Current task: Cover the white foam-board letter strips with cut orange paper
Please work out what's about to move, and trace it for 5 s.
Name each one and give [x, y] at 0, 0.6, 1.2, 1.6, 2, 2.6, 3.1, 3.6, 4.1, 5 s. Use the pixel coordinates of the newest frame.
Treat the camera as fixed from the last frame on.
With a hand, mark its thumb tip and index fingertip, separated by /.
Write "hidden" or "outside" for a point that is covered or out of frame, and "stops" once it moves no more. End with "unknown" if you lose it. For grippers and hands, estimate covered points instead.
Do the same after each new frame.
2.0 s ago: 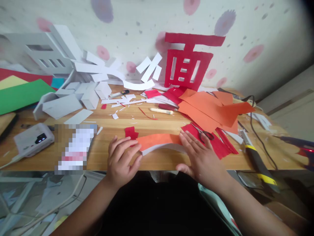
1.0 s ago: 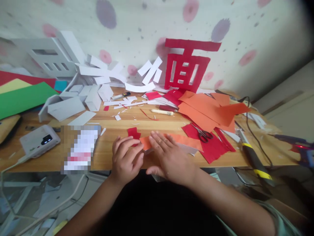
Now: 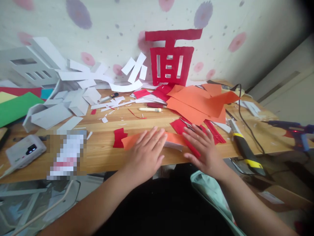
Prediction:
curved white foam strip with orange paper face: [169, 140] [166, 138] [150, 139] [142, 140] [138, 142] [152, 139] [152, 128] [135, 93] [143, 98] [150, 106]
left hand: [161, 153]/[167, 136] [157, 156]/[165, 141] [136, 155]/[140, 139] [135, 155]/[134, 137] [135, 157]/[136, 143] [138, 158]/[139, 137] [124, 137]/[102, 112] [132, 102]/[152, 101] [136, 100]/[147, 93] [145, 108]/[156, 104]
right hand: [184, 153]/[182, 133] [179, 155]/[178, 132] [167, 158]/[161, 137] [148, 165]/[149, 138] [139, 162]/[142, 139] [184, 143]/[191, 123] [179, 146]/[191, 123] [156, 136]/[171, 116] [139, 106]/[149, 79] [159, 83]/[160, 72]

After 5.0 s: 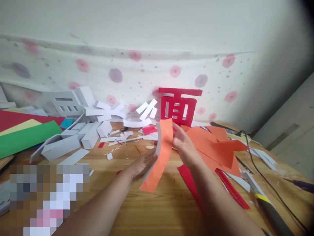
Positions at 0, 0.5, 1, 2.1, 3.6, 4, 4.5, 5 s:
curved white foam strip with orange paper face: [162, 152] [164, 150] [171, 154] [159, 147] [168, 142] [155, 145] [139, 139] [143, 133]
left hand: [158, 155]/[167, 148] [167, 169]/[167, 148] [167, 177]/[167, 153] [163, 163]/[163, 149] [162, 170]/[167, 154] [159, 151]/[160, 147] [142, 140]/[141, 139] [139, 137]/[146, 136]
right hand: [174, 134]/[173, 121] [163, 148]/[165, 127] [178, 140]/[184, 121] [155, 155]/[162, 130] [167, 143]/[172, 127] [154, 152]/[164, 133] [148, 167]/[157, 139] [153, 155]/[153, 139]

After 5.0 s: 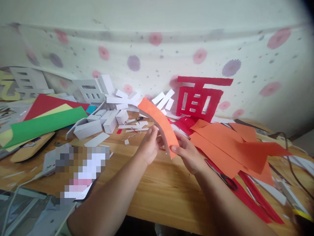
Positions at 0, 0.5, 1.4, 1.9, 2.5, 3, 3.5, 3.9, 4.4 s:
curved white foam strip with orange paper face: [161, 123] [161, 120] [161, 126] [170, 119] [179, 123] [169, 122] [165, 130] [167, 141] [166, 174]
left hand: [158, 125]/[164, 126] [171, 140]/[165, 123] [139, 119]/[141, 128] [173, 141]/[167, 126] [175, 144]/[170, 128] [174, 140]/[169, 133] [167, 137]/[164, 127] [171, 143]/[166, 133] [171, 177]/[161, 154]
right hand: [172, 146]/[170, 130] [168, 153]/[173, 130] [165, 150]/[171, 133] [169, 146]/[179, 128] [175, 141]/[172, 132] [169, 145]/[181, 130] [184, 143]/[181, 134] [215, 163]/[211, 162] [224, 218]/[219, 194]

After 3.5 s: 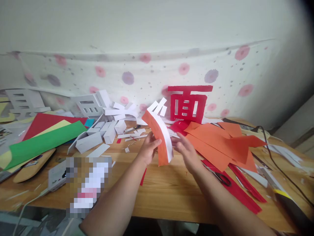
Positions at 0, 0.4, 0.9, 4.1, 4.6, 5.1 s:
curved white foam strip with orange paper face: [161, 134] [164, 144] [166, 174] hidden [158, 170] [152, 157]
orange paper scrap with curved cutouts: [239, 146] [239, 146] [239, 146] [239, 146] [239, 146] [217, 149]
left hand: [163, 141]/[160, 133] [167, 146]/[163, 137] [171, 176]/[160, 158] unknown
right hand: [177, 143]/[175, 136] [204, 158]/[202, 157] [221, 207]/[215, 187] unknown

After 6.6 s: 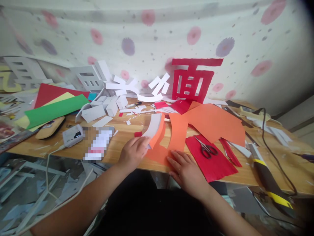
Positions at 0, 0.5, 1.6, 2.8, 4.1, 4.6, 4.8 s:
curved white foam strip with orange paper face: [154, 131] [155, 134] [148, 133] [146, 133] [132, 122] [147, 128] [144, 131]
orange paper scrap with curved cutouts: [169, 143] [171, 144] [168, 146] [166, 146] hidden [153, 108] [153, 108]
orange paper sheet with angled edges: [216, 123] [216, 123] [216, 123] [216, 123] [216, 123] [213, 112] [217, 114]
left hand: [144, 146]/[151, 137] [146, 152]/[153, 146] [141, 149]/[150, 141] [133, 149]/[138, 141] [126, 144]/[122, 135] [139, 146]/[142, 139] [136, 150]/[139, 143]

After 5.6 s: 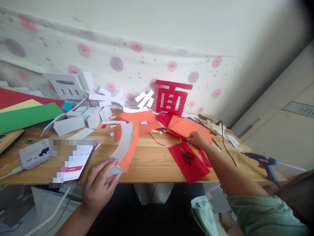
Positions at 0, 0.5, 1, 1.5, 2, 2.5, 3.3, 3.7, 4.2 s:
curved white foam strip with orange paper face: [126, 146] [129, 146] [131, 147] [131, 149] [130, 149] [129, 148] [126, 147] [137, 153] [139, 156]
rectangular orange paper sheet: [178, 130] [177, 127] [174, 125] [174, 123] [174, 123] [180, 131] [149, 153] [154, 148] [154, 148]
orange paper sheet with angled edges: [192, 128] [194, 131] [195, 131] [193, 132] [194, 132] [191, 128] [191, 136] stops
left hand: [116, 168]/[118, 159] [118, 169]/[120, 158] [123, 168]/[126, 158] [123, 168]/[125, 159] [123, 168]/[124, 159] [121, 168]/[122, 159] [116, 169]/[118, 160] [133, 171]/[142, 163] [122, 155]/[127, 150]
right hand: [187, 139]/[189, 140] [184, 145]/[186, 144] [174, 137]/[176, 133] [170, 135]/[173, 133] [170, 135]/[173, 133] [183, 113]/[183, 114] [119, 203]/[122, 193] [153, 173]/[151, 163] [148, 178]/[145, 168]

